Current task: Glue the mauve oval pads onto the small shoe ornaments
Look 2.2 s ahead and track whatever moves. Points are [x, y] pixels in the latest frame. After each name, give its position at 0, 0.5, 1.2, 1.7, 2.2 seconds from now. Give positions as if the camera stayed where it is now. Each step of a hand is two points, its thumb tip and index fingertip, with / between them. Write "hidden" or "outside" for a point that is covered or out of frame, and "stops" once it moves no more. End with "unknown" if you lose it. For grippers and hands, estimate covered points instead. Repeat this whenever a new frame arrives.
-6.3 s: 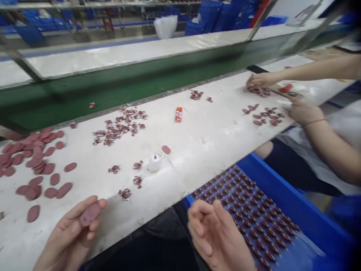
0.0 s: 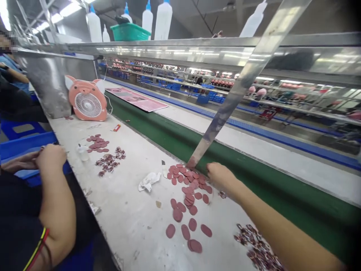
right hand: [201, 174]/[204, 171] outside outside outside outside

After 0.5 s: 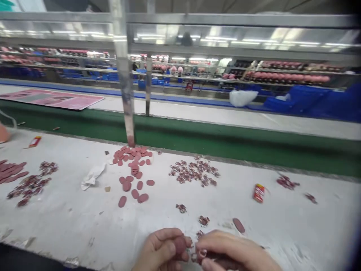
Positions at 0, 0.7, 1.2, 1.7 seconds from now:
mauve oval pad: [179, 245] outside outside outside
small maroon and gold shoe ornament: [201, 254] outside stops
left hand: [178, 241]/[180, 232] outside/[198, 255] outside/[198, 259] outside
right hand: [195, 242]/[188, 243] outside/[200, 266] outside/[202, 264] outside/[201, 266]

